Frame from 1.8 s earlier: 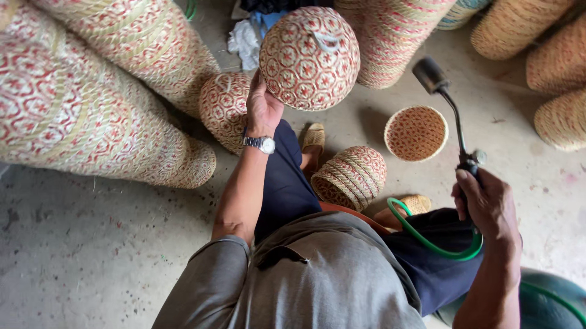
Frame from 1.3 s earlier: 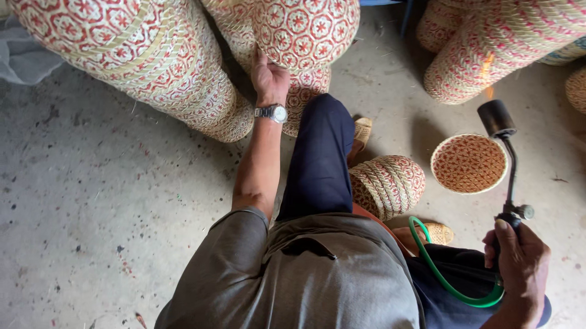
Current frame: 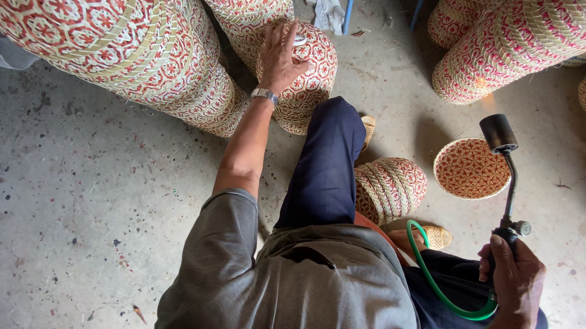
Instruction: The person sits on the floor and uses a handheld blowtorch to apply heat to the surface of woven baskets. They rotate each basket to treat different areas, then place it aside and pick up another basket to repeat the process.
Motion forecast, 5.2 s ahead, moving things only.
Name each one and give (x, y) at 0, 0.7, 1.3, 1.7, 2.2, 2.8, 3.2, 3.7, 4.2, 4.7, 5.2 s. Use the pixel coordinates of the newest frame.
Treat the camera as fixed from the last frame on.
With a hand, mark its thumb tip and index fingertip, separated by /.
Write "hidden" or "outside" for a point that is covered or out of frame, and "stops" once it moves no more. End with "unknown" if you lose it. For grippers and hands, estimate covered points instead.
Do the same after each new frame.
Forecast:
gas blowtorch with green hose: (513, 186) (544, 204) (551, 216) (511, 186) (522, 192) (514, 188) (489, 181) (500, 182) (488, 180) (485, 182) (480, 185)
red-patterned woven dome basket with loop: hidden hidden hidden hidden hidden (438, 95) (418, 90) (401, 94) (392, 79) (389, 68) (396, 55)
short stack of nested woven baskets: (389, 189) (389, 189) (390, 178) (412, 168) (437, 184) (427, 182) stops
left hand: (311, 68)/(293, 23) (387, 105)/(381, 84) (387, 168)/(387, 172) (407, 167)/(404, 165) (428, 172)/(412, 173) (415, 88)/(415, 85) (411, 68)/(405, 61) (388, 54)/(374, 60) (360, 27)/(345, 46) (336, 28)/(359, 27) (337, 39)/(360, 34)
right hand: (496, 236)/(486, 247) (514, 244)/(505, 245) (504, 250)/(501, 254) (469, 216)/(476, 226) (460, 204)/(472, 221) (480, 227)/(475, 237) (480, 239)/(482, 248) (492, 240)/(495, 247) (490, 241)/(492, 246) (485, 243)/(485, 251) (477, 242)/(479, 253)

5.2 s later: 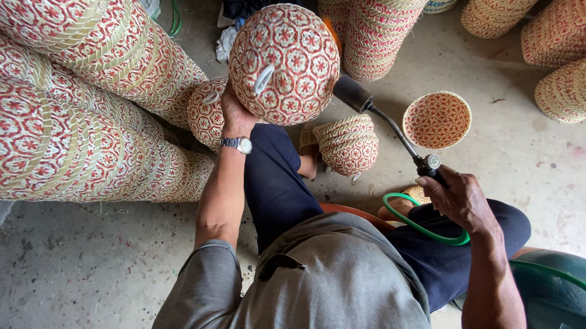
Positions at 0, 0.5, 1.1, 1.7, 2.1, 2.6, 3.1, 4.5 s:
gas blowtorch with green hose: (398, 131) (382, 142) (372, 142) (388, 133) (406, 115) (410, 109) (395, 115) (391, 137)
red-patterned woven dome basket with loop: (284, 64) (288, 53) (289, 52) (296, 51) (302, 68) (313, 83) (322, 85) (304, 93)
left hand: (230, 74)/(247, 62) (241, 79)/(255, 65) (244, 82)/(254, 72) (244, 72)/(254, 63) (257, 72)/(264, 84) (280, 92)/(285, 98) (300, 102)/(305, 98) (277, 85)/(278, 85)
right hand: (421, 178)/(430, 187) (411, 184)/(418, 189) (402, 182)/(410, 187) (417, 175)/(424, 187) (427, 166)/(433, 183) (427, 158)/(433, 171) (421, 164)/(426, 169) (414, 183)/(420, 188)

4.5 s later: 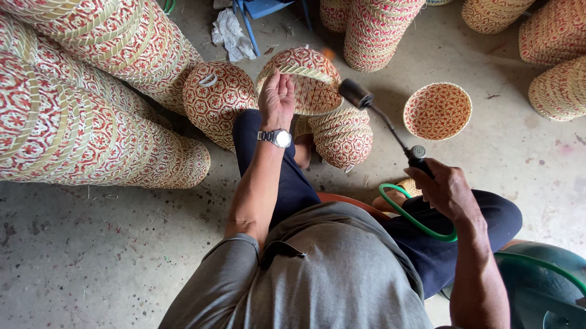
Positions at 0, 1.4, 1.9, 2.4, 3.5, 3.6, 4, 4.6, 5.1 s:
gas blowtorch with green hose: (389, 125) (425, 107) (438, 65) (448, 90) (382, 123) (375, 125) (364, 134) (352, 126) (400, 114)
red-patterned woven dome basket with loop: (301, 80) (314, 48) (341, 71) (368, 106) (361, 104) (356, 93) (338, 69) (329, 62) (314, 54)
left hand: (274, 71)/(274, 71) (317, 111)/(319, 106) (334, 130)/(332, 130) (387, 164)/(390, 149) (326, 129)/(325, 118) (323, 126)/(320, 113) (312, 115)/(305, 101) (309, 110)/(295, 93) (296, 101)/(282, 87)
right hand: (411, 172)/(416, 177) (437, 155)/(441, 171) (421, 123)/(429, 131) (403, 132)/(415, 139) (392, 167)/(400, 172) (390, 168)/(397, 172) (383, 171)/(391, 174) (372, 163)/(379, 164) (402, 165)/(404, 173)

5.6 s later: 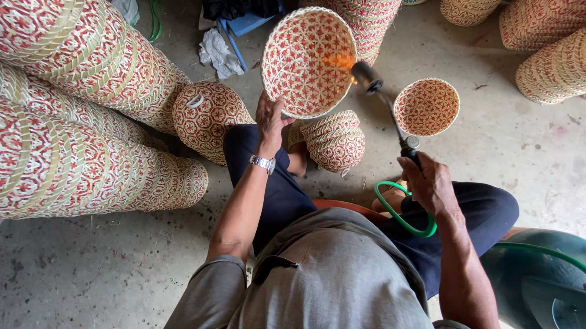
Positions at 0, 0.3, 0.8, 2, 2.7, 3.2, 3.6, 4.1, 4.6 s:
gas blowtorch with green hose: (394, 117) (390, 109) (405, 128) (388, 108) (439, 82) (415, 80) (373, 120) (418, 96) (465, 117)
red-patterned woven dome basket with loop: (309, 63) (335, 77) (322, 81) (331, 96) (366, 103) (364, 141) (335, 106) (314, 87) (165, 91)
left hand: (281, 99)/(271, 86) (299, 105)/(290, 92) (283, 89)/(283, 80) (296, 96)/(293, 88) (342, 147)/(343, 138) (318, 131)/(321, 124) (301, 128)/(299, 116) (289, 125)/(294, 114) (183, 116)/(141, 112)
right hand: (402, 160)/(404, 174) (394, 156)/(398, 165) (413, 170)/(414, 188) (399, 154)/(402, 170) (397, 128)/(410, 136) (411, 132)/(422, 137) (399, 162)/(407, 160) (419, 151)/(418, 158) (459, 154)/(456, 166)

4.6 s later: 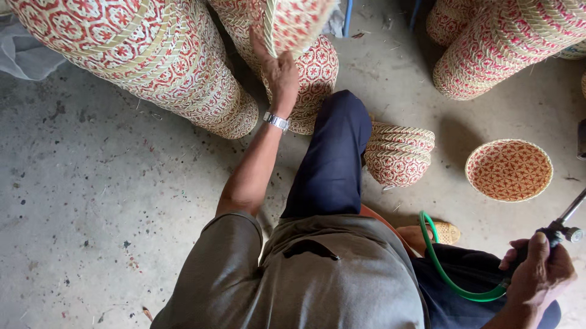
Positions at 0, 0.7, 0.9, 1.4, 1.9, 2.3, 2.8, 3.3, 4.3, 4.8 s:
gas blowtorch with green hose: (572, 207) (571, 185) (567, 185) (581, 206) (543, 184) (546, 194) (537, 191) (537, 172) (541, 197) (539, 195)
red-patterned woven dome basket with loop: (293, 22) (307, 55) (314, 60) (304, 63) stops
red-patterned woven dome basket with loop: hidden hidden hidden hidden hidden hidden hidden hidden (407, 176) (422, 140)
short stack of nested woven baskets: (398, 154) (398, 154) (398, 154) (398, 154) (399, 155) (399, 177) (452, 173) (450, 164) (453, 186) (471, 170)
left hand: (287, 55)/(256, 31) (318, 69)/(284, 28) (331, 79)/(306, 28) (412, 123)/(418, 101) (406, 150)/(398, 131) (402, 186)/(389, 180) (427, 164)/(424, 163) (425, 205)/(430, 197) (389, 140)/(393, 133) (381, 145)/(389, 133)
right hand: (539, 238)/(526, 247) (529, 233)/(514, 241) (528, 231)/(515, 239) (538, 243)/(533, 239) (510, 225)/(504, 224) (508, 229)/(506, 223) (482, 216)/(487, 225) (463, 199)/(490, 210) (486, 221)/(489, 232) (495, 224)/(490, 233)

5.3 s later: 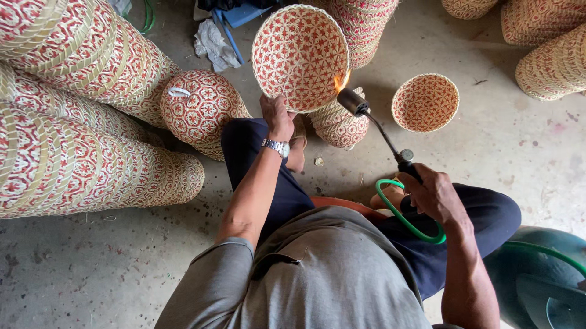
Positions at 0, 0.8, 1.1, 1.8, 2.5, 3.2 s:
gas blowtorch with green hose: (383, 133) (393, 105) (395, 101) (386, 104) (435, 93) (439, 83)
red-patterned woven dome basket with loop: (300, 58) (309, 72) (312, 82) (311, 96) (355, 95) (376, 138)
left hand: (282, 95)/(270, 87) (273, 86)/(273, 73) (274, 82)/(273, 72) (284, 76)/(278, 69) (322, 120)/(319, 109) (324, 105)/(318, 86)
right hand: (404, 173)/(408, 183) (407, 152)/(414, 164) (408, 149)/(414, 163) (399, 150)/(407, 163) (402, 138)/(410, 146) (422, 138)/(433, 138)

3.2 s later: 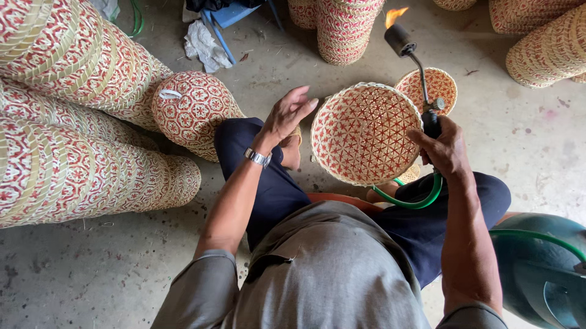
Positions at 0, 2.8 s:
red-patterned woven dome basket with loop: (366, 134) (347, 129)
left hand: (313, 104)/(307, 87) (322, 158)/(318, 146)

